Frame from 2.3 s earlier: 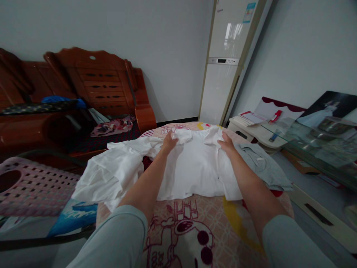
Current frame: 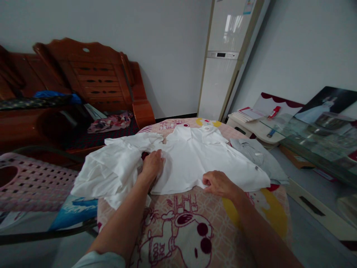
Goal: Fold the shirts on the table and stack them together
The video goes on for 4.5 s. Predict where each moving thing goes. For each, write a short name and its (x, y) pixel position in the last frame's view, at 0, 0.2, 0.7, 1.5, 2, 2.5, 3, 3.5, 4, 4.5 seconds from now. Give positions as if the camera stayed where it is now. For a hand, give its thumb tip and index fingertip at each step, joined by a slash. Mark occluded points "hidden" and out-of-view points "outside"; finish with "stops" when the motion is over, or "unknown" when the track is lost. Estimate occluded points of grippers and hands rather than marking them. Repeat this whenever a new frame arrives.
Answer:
left hand: (162, 159)/(161, 153) (163, 162)/(162, 151) (164, 162)/(163, 161) (159, 161)/(159, 163) (158, 168)/(155, 169) (167, 175)/(171, 152) (157, 173)/(160, 158) (186, 154)/(189, 148) unknown
right hand: (205, 188)/(206, 186) (206, 187)/(202, 185) (209, 179)/(205, 180) (209, 181)/(203, 183) (204, 187)/(202, 187) (191, 188)/(186, 182) (181, 193)/(177, 183) (180, 194)/(175, 186) (180, 195)/(176, 188) (185, 186)/(182, 186)

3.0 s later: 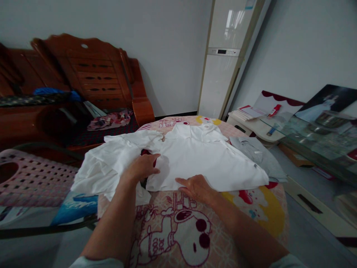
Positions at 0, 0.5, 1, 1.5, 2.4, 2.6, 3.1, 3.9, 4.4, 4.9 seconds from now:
white collared shirt: (199, 156) (203, 157) (201, 155) (203, 156) (202, 157) (203, 158) (204, 148) (202, 156) (204, 157) (205, 156)
left hand: (156, 170)/(159, 155) (185, 151)/(188, 146) unknown
right hand: (180, 189)/(176, 180) (179, 191)/(174, 183) (179, 191)/(175, 185) (184, 183)/(181, 183) (229, 130)/(232, 125) (222, 144)/(221, 142) (195, 159)/(196, 152) (173, 191)/(169, 174) (175, 198)/(167, 186) (183, 170)/(179, 160)

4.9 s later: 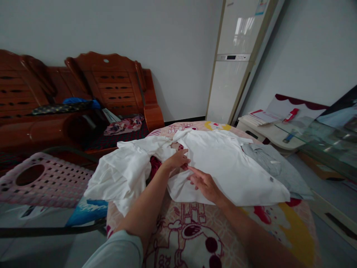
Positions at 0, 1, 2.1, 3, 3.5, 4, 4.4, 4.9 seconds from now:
white collared shirt: (215, 165) (220, 164) (223, 162) (221, 162) (221, 163) (222, 162) stops
left hand: (191, 162)/(192, 155) (184, 140)/(180, 134) (194, 142)/(199, 137) (190, 165)/(191, 153) (194, 165)/(195, 163) (206, 182)/(202, 182) (205, 189)/(206, 180) (210, 192)/(211, 180)
right hand: (192, 178)/(188, 168) (190, 178)/(192, 185) (210, 182)/(202, 167) (214, 191)/(203, 174) (208, 195)/(205, 185) (210, 185)/(209, 187) (213, 186)/(209, 184) (216, 180)/(214, 179)

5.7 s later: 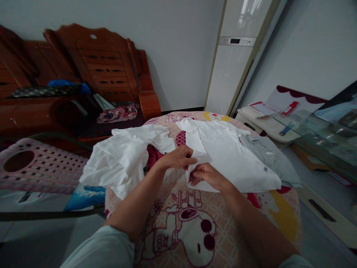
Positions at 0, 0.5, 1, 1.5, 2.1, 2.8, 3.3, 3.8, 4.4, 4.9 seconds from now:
left hand: (198, 163)/(190, 166) (181, 165)/(178, 168) (181, 163)/(175, 167) (169, 160)/(160, 169) (173, 164)/(165, 171) (179, 167)/(169, 173) (209, 189)/(199, 190) (208, 184)/(209, 183) (206, 185)/(212, 183) (205, 186)/(213, 183)
right hand: (192, 176)/(190, 176) (189, 179)/(185, 174) (191, 171)/(186, 160) (188, 179)/(184, 174) (184, 179)/(181, 172) (188, 167)/(182, 168) (199, 164)/(199, 165) (205, 162)/(203, 162) (198, 137)/(196, 140) (198, 134)/(199, 133)

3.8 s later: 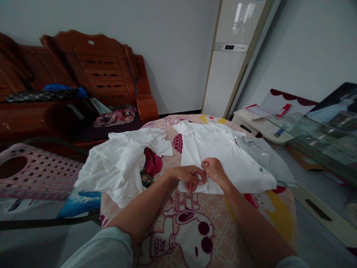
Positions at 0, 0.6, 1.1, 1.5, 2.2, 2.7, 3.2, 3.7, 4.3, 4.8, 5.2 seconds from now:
left hand: (205, 186)/(206, 185) (203, 188)/(210, 185) (203, 188)/(211, 185) (203, 190)/(212, 186) (206, 167)/(208, 159) (207, 180)/(211, 166) (217, 181)/(222, 169) (221, 192)/(234, 183) (225, 199)/(235, 189) (225, 196)/(232, 186) (223, 198)/(230, 192)
right hand: (202, 164)/(201, 164) (195, 140)/(194, 143) (195, 137)/(196, 136) (189, 146)/(190, 141) (241, 156)/(239, 149) (255, 158)/(254, 160) (228, 169)/(225, 165) (231, 150)/(230, 148) (227, 135)/(228, 134) (220, 135)/(218, 140) unknown

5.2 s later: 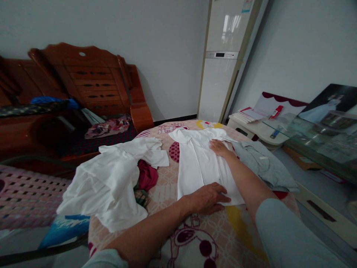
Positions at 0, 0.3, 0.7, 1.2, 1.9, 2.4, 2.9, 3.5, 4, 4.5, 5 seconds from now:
white collared shirt: (208, 164) (208, 163) (208, 162) (205, 163) (202, 167) (202, 166) (202, 166) (201, 169) stops
left hand: (225, 211)/(232, 203) (223, 211)/(232, 203) (223, 211)/(234, 210) (200, 180)/(200, 182) (206, 199)/(207, 201) (204, 201)/(208, 203) (190, 168)/(194, 167) (191, 168)/(188, 158) (192, 166)/(188, 157) stops

